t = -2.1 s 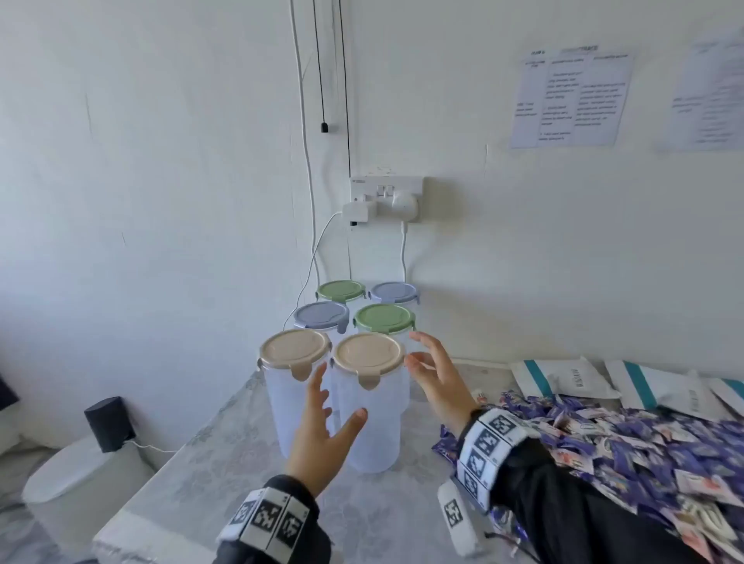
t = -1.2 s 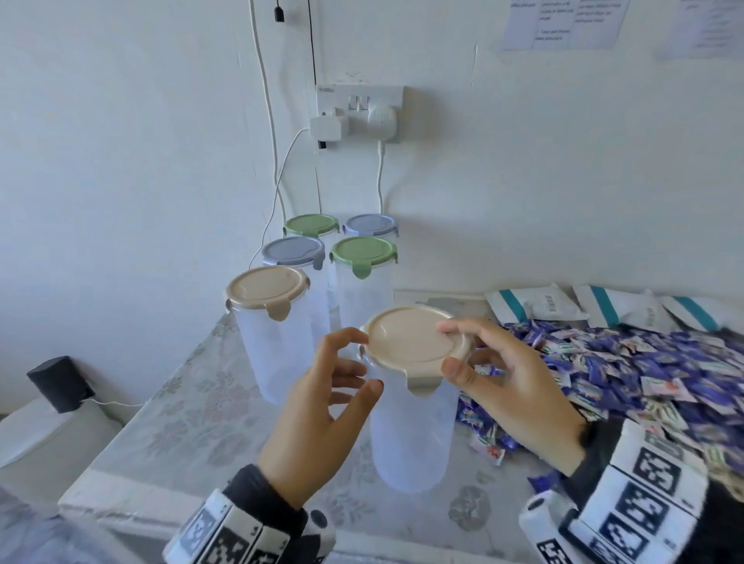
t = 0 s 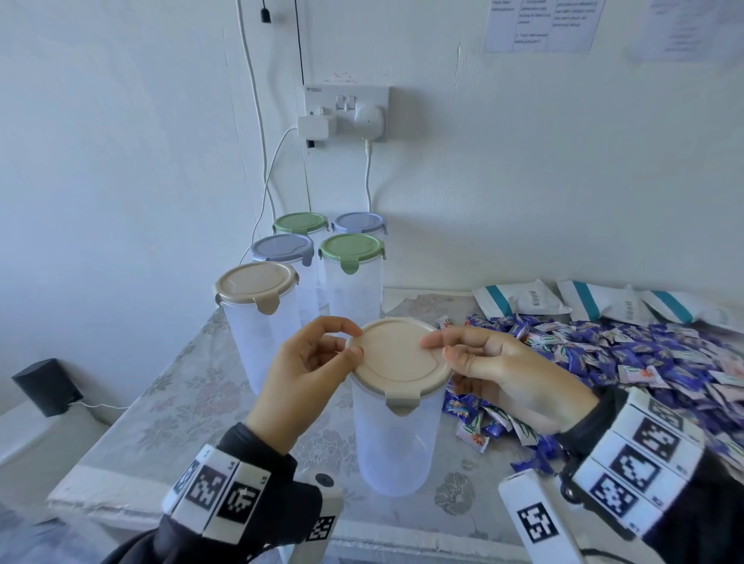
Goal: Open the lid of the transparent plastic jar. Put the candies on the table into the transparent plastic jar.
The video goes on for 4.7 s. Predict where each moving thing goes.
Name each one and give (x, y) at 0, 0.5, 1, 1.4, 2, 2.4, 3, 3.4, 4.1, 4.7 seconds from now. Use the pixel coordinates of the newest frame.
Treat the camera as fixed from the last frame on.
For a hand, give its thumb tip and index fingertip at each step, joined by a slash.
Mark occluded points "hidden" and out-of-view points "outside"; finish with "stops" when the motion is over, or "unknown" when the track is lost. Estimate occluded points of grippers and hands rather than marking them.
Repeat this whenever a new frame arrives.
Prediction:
transparent plastic jar: (398, 430) (398, 428) (395, 450) (395, 438) (399, 440) (403, 429) (398, 424) (400, 417) (394, 355) (403, 351)
beige clip-on jar lid: (400, 355) (401, 353) (395, 367) (397, 361) (403, 362) (350, 351) (286, 458) (298, 456) stops
left hand: (355, 348)/(364, 339) (369, 354)/(365, 341) (377, 354)/(362, 336) (377, 354)/(352, 339) (432, 403)/(403, 331) (386, 407)/(349, 338) (333, 480)/(295, 431) (409, 457)/(361, 349) (394, 373)/(362, 294) (527, 387)/(515, 344)
right hand: (444, 354)/(421, 347) (440, 345)/(422, 344) (419, 325)/(408, 309) (428, 352)/(419, 327) (441, 356)/(431, 355) (460, 331)/(428, 314) (447, 372)/(423, 335) (450, 382)/(434, 330) (427, 311)/(422, 280) (545, 351)/(545, 326)

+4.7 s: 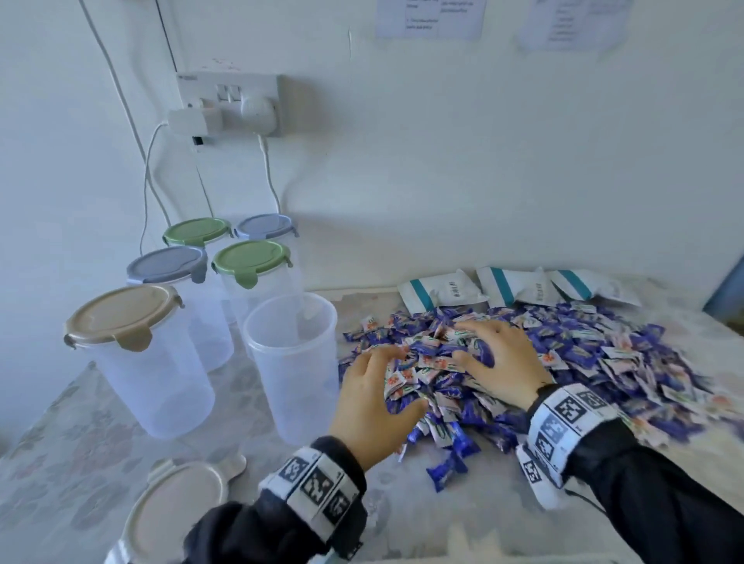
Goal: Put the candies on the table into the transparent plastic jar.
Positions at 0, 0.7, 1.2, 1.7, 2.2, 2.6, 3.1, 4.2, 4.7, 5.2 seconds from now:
handful of wrapped candies: hidden (408, 355) (407, 318) (302, 276) (301, 259) (302, 277) hidden hidden hidden hidden
handful of wrapped candies: hidden (492, 348) (494, 313) (454, 293) (439, 294) (427, 290) (307, 249) (283, 307) hidden hidden
left hand: (429, 395)/(415, 352) (433, 370)/(417, 350) (416, 317)/(411, 314) (299, 277)/(288, 263) (305, 259)/(308, 250) (303, 276)/(305, 289) (317, 339)/(245, 288) (310, 346)/(253, 299) (354, 348)/(347, 320) (460, 429)/(416, 366)
right hand: (453, 350)/(454, 323) (472, 363)/(470, 331) (475, 320)/(479, 320) (431, 301)/(449, 315) (416, 303)/(431, 315) (406, 299)/(419, 310) (284, 267)/(303, 277) (260, 268)/(261, 291) (375, 314)/(361, 309) (467, 416)/(449, 349)

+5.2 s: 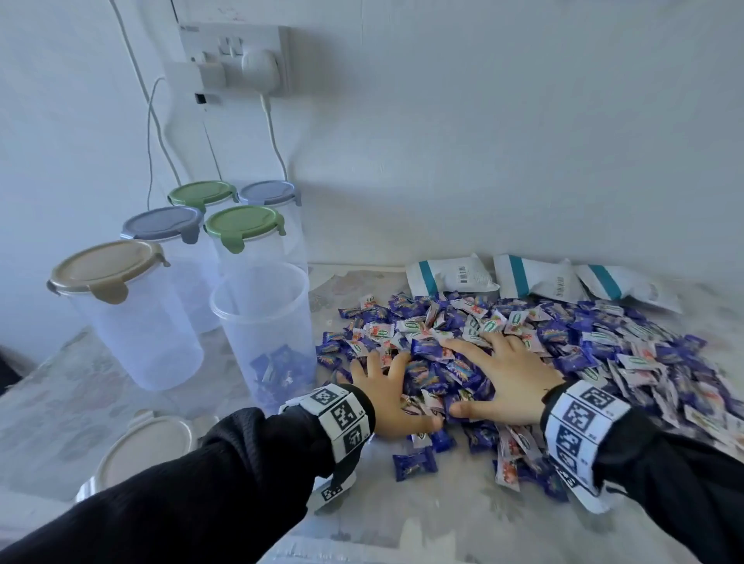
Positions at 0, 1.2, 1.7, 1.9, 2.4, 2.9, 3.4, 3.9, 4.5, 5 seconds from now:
handful of wrapped candies: (389, 372) (243, 212) hidden hidden hidden hidden hidden hidden hidden hidden
handful of wrapped candies: (467, 374) (408, 264) (284, 229) (268, 253) (253, 254) hidden hidden hidden hidden hidden
handful of wrapped candies: hidden hidden hidden hidden hidden hidden hidden (428, 358) (369, 243) (269, 252)
handful of wrapped candies: hidden hidden hidden hidden hidden hidden hidden (469, 363) (449, 299) (400, 285)
left hand: (437, 422)/(405, 351) (261, 208)/(255, 202) (289, 310)/(238, 234) (289, 309)/(221, 248) (288, 309)/(227, 257) (307, 306)/(234, 240) (450, 406)/(433, 330) (448, 383)/(429, 346) (391, 234)/(376, 252) (284, 232)/(277, 245)
right hand: (447, 409)/(440, 336) (388, 272)/(397, 263) (264, 240)/(272, 228) (233, 258)/(248, 250) (208, 242)/(233, 248) (307, 243)/(263, 265) (470, 400)/(464, 341) (451, 378)/(449, 337) (420, 309)/(433, 295) (372, 294)/(386, 284)

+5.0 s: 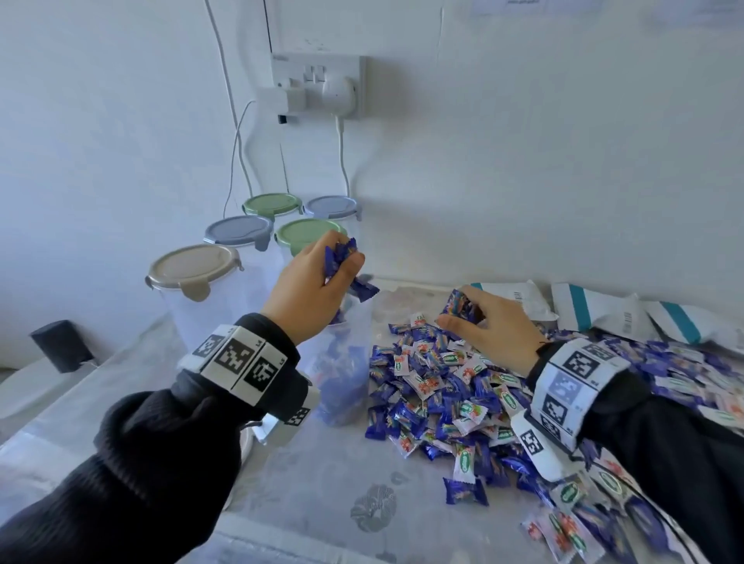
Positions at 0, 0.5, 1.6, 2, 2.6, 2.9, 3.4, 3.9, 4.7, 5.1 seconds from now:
handful of wrapped candies: (463, 308) (383, 243) hidden hidden hidden hidden hidden hidden hidden hidden
handful of wrapped candies: hidden hidden hidden hidden (453, 387) (447, 358) (348, 221) (330, 279) hidden hidden
handful of wrapped candies: hidden hidden hidden hidden (518, 386) (528, 361) (491, 326) (456, 286) (339, 290) (336, 280)
left hand: (360, 249)/(350, 260) (358, 315)/(311, 252) (359, 319)/(348, 273) (480, 436)/(457, 356) (461, 406)/(447, 371) (461, 360)/(444, 355) (359, 229)/(348, 230) (341, 285)/(335, 288) (358, 326)/(299, 263) (358, 328)/(301, 267)
right hand: (434, 314)/(448, 305) (356, 252)/(373, 256) (406, 297)/(397, 303) (507, 435)/(508, 368) (500, 390)/(501, 373) (506, 357)/(508, 349) (468, 325)/(471, 313) (438, 288)/(439, 284) (300, 271)/(314, 269) (319, 227)/(311, 252)

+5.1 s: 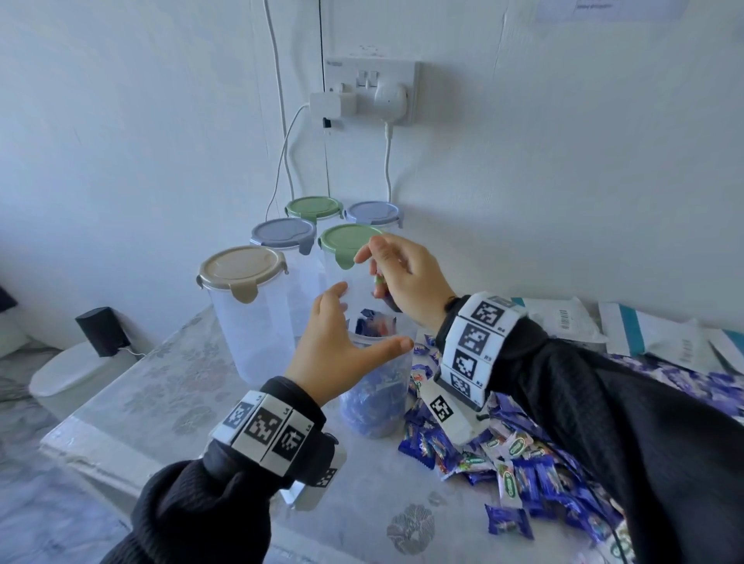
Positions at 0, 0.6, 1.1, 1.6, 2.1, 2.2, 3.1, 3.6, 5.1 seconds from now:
handful of wrapped candies: hidden hidden hidden (502, 409) (492, 304) (467, 257) hidden hidden hidden
handful of wrapped candies: hidden hidden hidden (596, 433) (584, 354) (574, 328) (408, 238) (398, 242) hidden
left hand: (410, 343)/(348, 275) (482, 370)/(477, 339) (549, 502)/(541, 409) (508, 429)/(504, 388) (504, 310)/(510, 290) (475, 263)/(480, 236) (392, 341)/(346, 275) (392, 338)/(349, 276) (535, 483)/(514, 401)
right hand: (372, 236)/(361, 261) (503, 363)/(490, 349) (586, 516)/(579, 420) (576, 441)/(575, 407) (564, 354)/(568, 350) (549, 329)/(552, 322) (406, 216)/(410, 233) (390, 221)/(394, 237) (552, 492)/(546, 411)

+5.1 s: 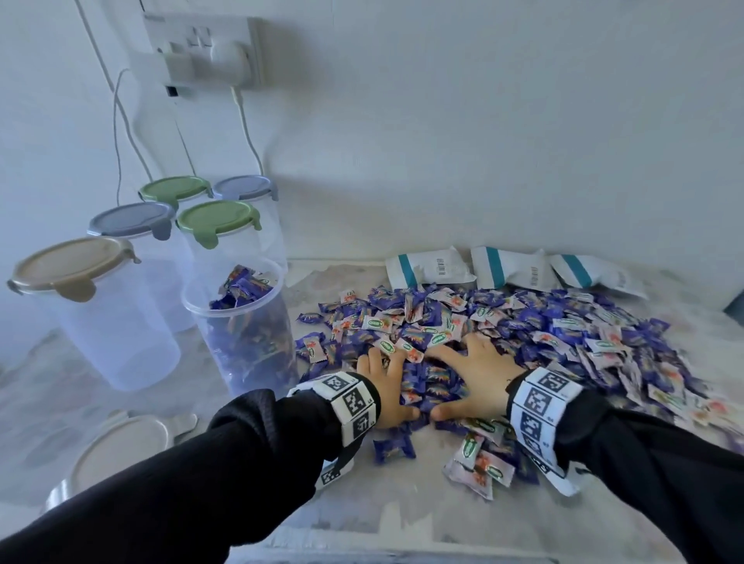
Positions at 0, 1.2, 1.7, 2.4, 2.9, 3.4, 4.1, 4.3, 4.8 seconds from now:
transparent plastic jar: (245, 334) (245, 334) (245, 334) (245, 334) (230, 342) (227, 336) (236, 338) (229, 337) (192, 332)
handful of wrapped candies: (401, 374) (243, 230) hidden hidden hidden hidden hidden hidden hidden
handful of wrapped candies: (444, 379) (381, 255) (238, 215) (211, 269) (216, 283) hidden hidden hidden hidden
left hand: (418, 412)/(398, 346) (261, 242)/(242, 246) (243, 297)/(194, 236) (245, 305)/(202, 259) (237, 314)/(189, 253) (241, 318)/(196, 256) (254, 354)/(185, 271) (249, 357)/(195, 280) (205, 352)/(146, 278)
right hand: (428, 415)/(423, 348) (358, 263)/(374, 265) (207, 229)/(221, 222) (166, 212)/(175, 236) (210, 297)/(190, 280) (201, 272)/(187, 267) (267, 272)/(250, 257) (248, 299)/(238, 252) (203, 295)/(205, 256)

